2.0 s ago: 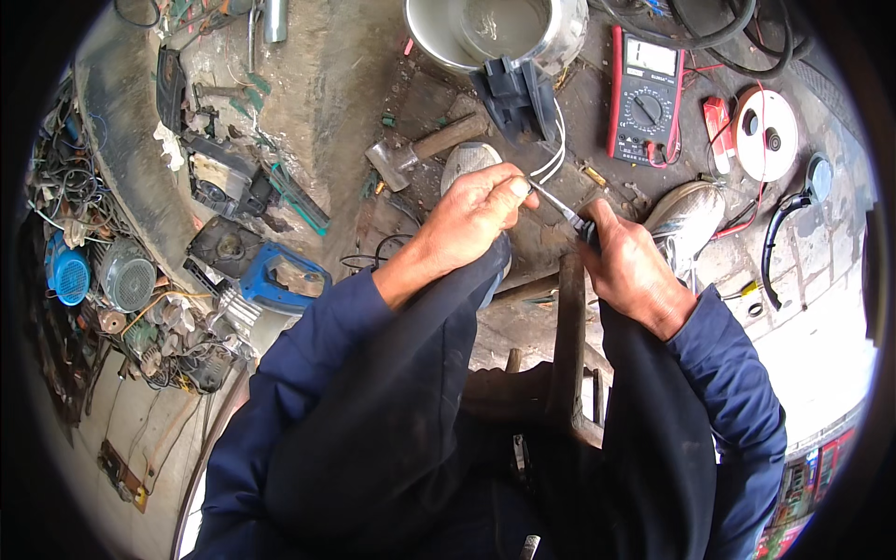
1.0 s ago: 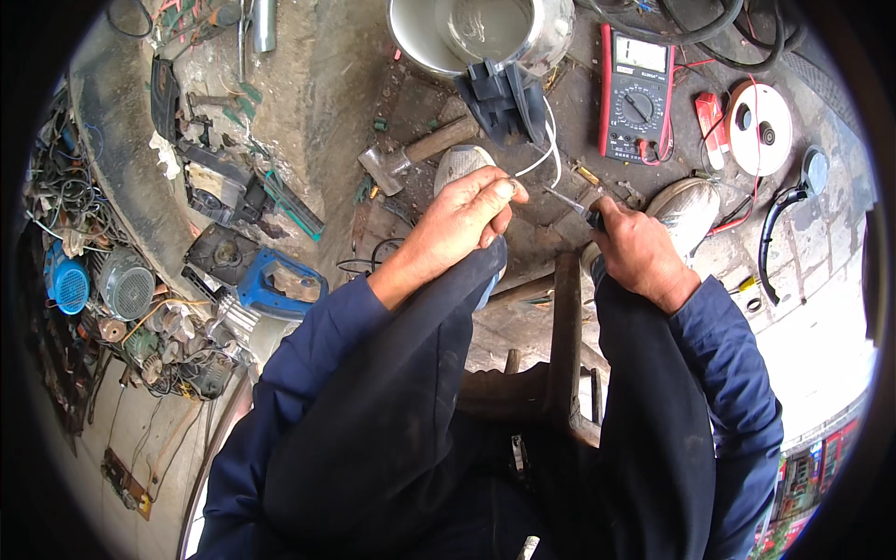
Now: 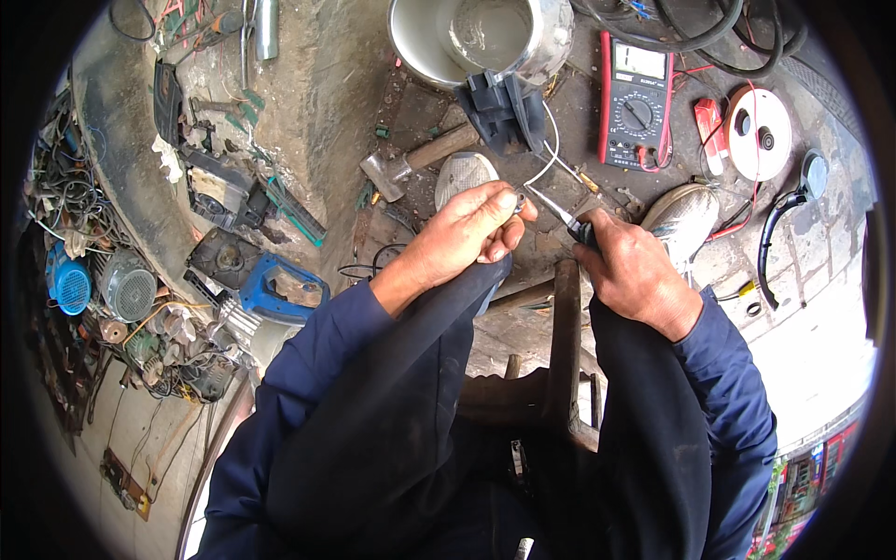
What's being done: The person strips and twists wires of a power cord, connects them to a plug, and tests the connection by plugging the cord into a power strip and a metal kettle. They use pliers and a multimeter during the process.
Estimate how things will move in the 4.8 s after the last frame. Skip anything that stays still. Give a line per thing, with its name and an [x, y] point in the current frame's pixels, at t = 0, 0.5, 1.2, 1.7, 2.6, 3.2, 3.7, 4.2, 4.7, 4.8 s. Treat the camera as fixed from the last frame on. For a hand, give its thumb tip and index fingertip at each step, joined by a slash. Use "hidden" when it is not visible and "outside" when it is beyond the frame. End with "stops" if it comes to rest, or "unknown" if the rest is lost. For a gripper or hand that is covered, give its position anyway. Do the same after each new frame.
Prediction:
teal-handled needle-nose pliers: [571, 223] [567, 227] [564, 230] [553, 229] [558, 219] [589, 234] stops
small dark worn switch: [518, 203] [518, 205] [515, 201] [511, 188] [510, 170] [510, 161] [510, 161] hidden hidden hidden
white kettle wire: [553, 155] [553, 156] [552, 156] [552, 146] [564, 141] [568, 148] [565, 146] [564, 143] [549, 149] [550, 148]
left hand: [508, 193]/[529, 217] [512, 195]/[531, 218] [508, 188]/[525, 215] [504, 181]/[520, 205] [504, 182]/[522, 199] [512, 164]/[515, 155] [505, 170]/[510, 150] [535, 186]/[542, 159] [548, 180]/[560, 168] [548, 183]/[559, 172]
right hand: [583, 254]/[598, 237] [577, 249]/[594, 231] [563, 258]/[575, 241] [547, 253]/[557, 244] [549, 248]/[559, 248] [580, 257]/[579, 255] [579, 254]/[578, 252] [578, 251]/[572, 251] [578, 248]/[559, 259] [579, 254]/[560, 265]

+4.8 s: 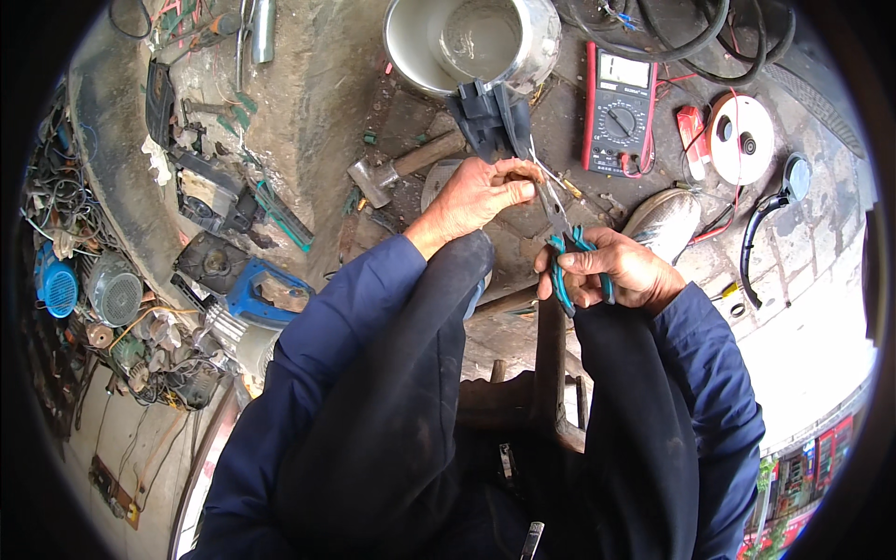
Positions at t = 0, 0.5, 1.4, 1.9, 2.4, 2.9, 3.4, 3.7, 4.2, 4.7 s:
teal-handled needle-nose pliers: [567, 238] [588, 208] [577, 208] [576, 208] [578, 211] [621, 209] [623, 211] [625, 211] [597, 203] [597, 202]
white kettle wire: [557, 181] [557, 181] [557, 181] [557, 181] [557, 181] [557, 181] [545, 133] [547, 131] [555, 145] [556, 144]
left hand: [533, 189]/[544, 178] [536, 184]/[536, 183] [533, 194]/[525, 193] [535, 196]/[526, 195] [534, 194]/[526, 193] [542, 199]/[545, 182] [559, 193]/[567, 185] [564, 191]/[569, 182] [558, 184]/[553, 173] [556, 181]/[549, 172]
right hand: [563, 258]/[544, 268] [593, 237]/[603, 210] [601, 232]/[599, 212] [600, 234]/[599, 214] [599, 234]/[598, 212] [626, 231]/[635, 220] [621, 228]/[630, 212] [621, 227]/[630, 213] [616, 225]/[616, 204] [619, 220]/[620, 204]

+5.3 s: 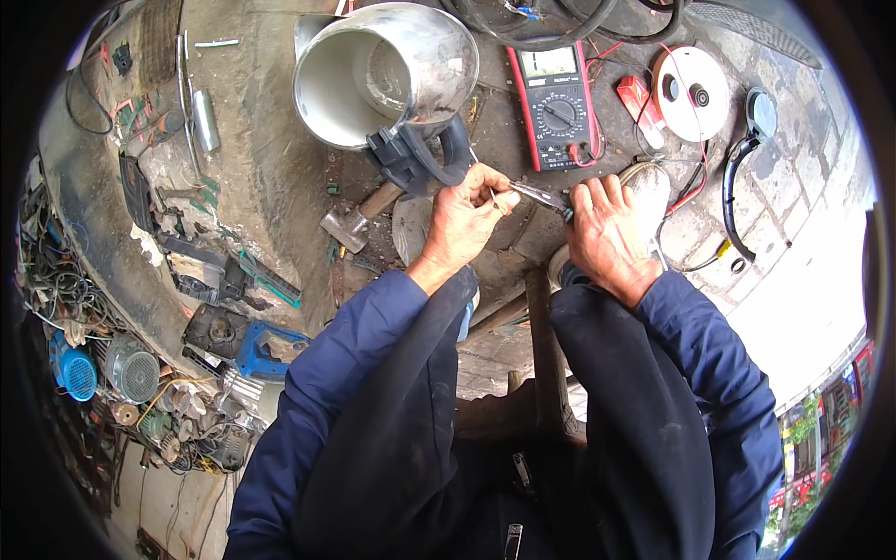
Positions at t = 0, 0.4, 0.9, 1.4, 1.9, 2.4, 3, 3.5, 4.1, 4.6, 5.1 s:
teal-handled needle-nose pliers: [556, 204] [554, 207] [555, 204] [542, 208] [578, 206] stops
black plastic kettle switch: hidden hidden hidden hidden hidden [149, 46] [149, 46] [145, 49] [377, 235] [441, 219] [441, 211]
white kettle wire: [493, 199] [491, 202] [490, 201] [479, 201] [480, 200] hidden hidden hidden [475, 175] stops
white kettle wire: [473, 157] [474, 158] [474, 159] [477, 161] [486, 152] [495, 202] [466, 206] [466, 218] [484, 224] [483, 218] [486, 238]
left hand: [512, 199]/[505, 189] [510, 202]/[503, 194] [510, 203]/[503, 193] [502, 201]/[498, 192] [507, 204]/[505, 194] [522, 202]/[522, 181] [442, 233]/[455, 193] [138, 51]/[121, 65] [381, 247]/[371, 222] [447, 235]/[436, 209] [439, 226]/[436, 199]
right hand: [584, 213]/[584, 200] [581, 223]/[580, 208] [582, 224]/[579, 205] [560, 219]/[564, 206] [606, 201]/[611, 191] [543, 201]/[539, 187] [514, 208]/[508, 199] [500, 195]/[500, 184] [489, 195]/[482, 181] [492, 199]/[485, 186] [486, 215]/[479, 204]

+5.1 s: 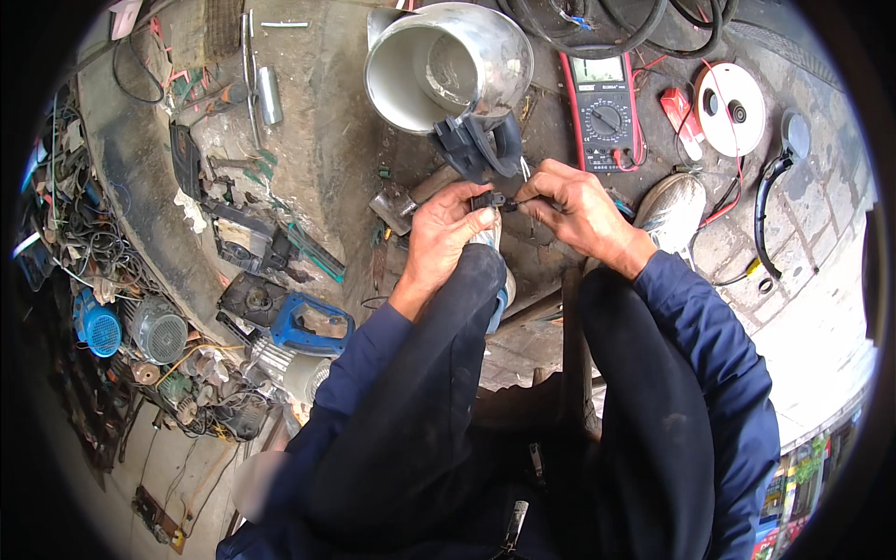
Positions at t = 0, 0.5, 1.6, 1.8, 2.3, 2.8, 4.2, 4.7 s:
black plastic kettle switch: [489, 202] [490, 204] [493, 206] [494, 206] [493, 202] [497, 206] [498, 210] [503, 215]
left hand: [487, 215]/[485, 190] [493, 216]/[489, 189] [496, 215]/[495, 192] [498, 214]/[497, 196] [498, 213]/[494, 190] [495, 216]/[495, 192] [500, 224]/[498, 198] [503, 229]/[503, 204]

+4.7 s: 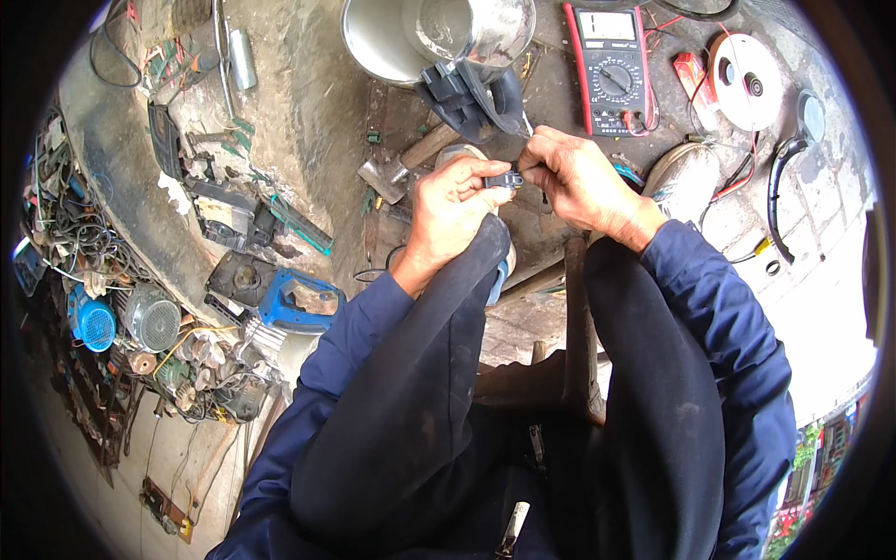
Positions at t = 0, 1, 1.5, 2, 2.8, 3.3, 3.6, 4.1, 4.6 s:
black plastic kettle switch: [503, 181] [484, 161] [481, 159] [480, 159] [482, 155] [487, 159] stops
white kettle wire: [528, 126] [532, 145] [529, 120] [533, 135] [536, 107] stops
white kettle wire: [545, 199] [545, 199] [545, 199] [534, 152] [525, 113] stops
left hand: [502, 195]/[502, 168] [484, 171]/[480, 151] [483, 169]/[479, 149] [480, 168]/[477, 149] [479, 165]/[475, 147] [486, 168]/[482, 149] stops
right hand: [536, 177]/[534, 168] [557, 187]/[531, 164] [531, 167]/[518, 154] [559, 189]/[542, 173] [538, 171]/[524, 153] [530, 162]/[531, 148] stops

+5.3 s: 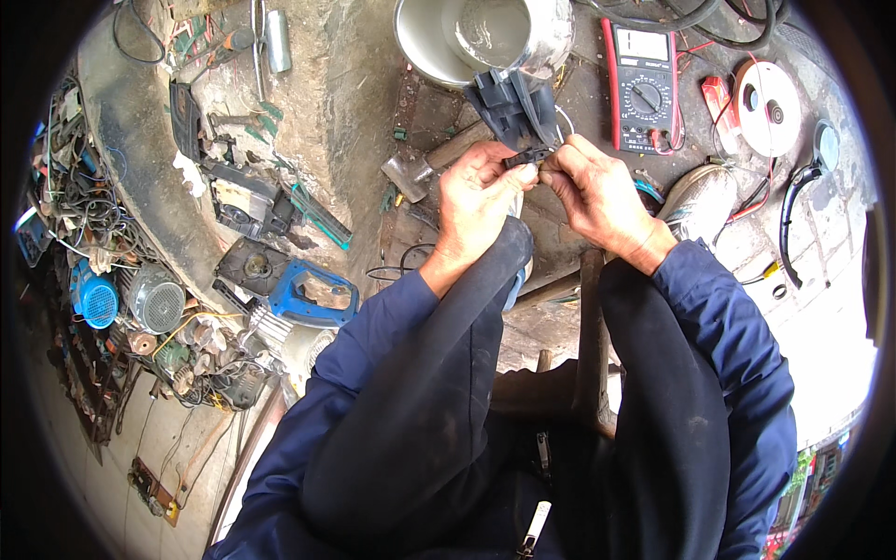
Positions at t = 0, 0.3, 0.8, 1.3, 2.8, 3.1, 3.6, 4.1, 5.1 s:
black plastic kettle switch: [525, 160] [523, 162] [525, 163] [525, 165] [524, 166] [527, 169] [535, 180] stops
left hand: [524, 170]/[515, 152] [523, 174]/[514, 152] [523, 177]/[517, 152] [523, 179]/[519, 155] [527, 176]/[520, 157] [528, 176]/[522, 159] [539, 187]/[534, 176] [539, 188]/[535, 178] [527, 199]/[529, 171]
right hand: [553, 180]/[558, 169] [560, 175]/[564, 164] [562, 170]/[566, 159] [561, 172]/[562, 160] [559, 173]/[561, 165] [562, 179]/[563, 165] [586, 207]/[572, 183] [577, 199]/[565, 184] [572, 188]/[569, 169]

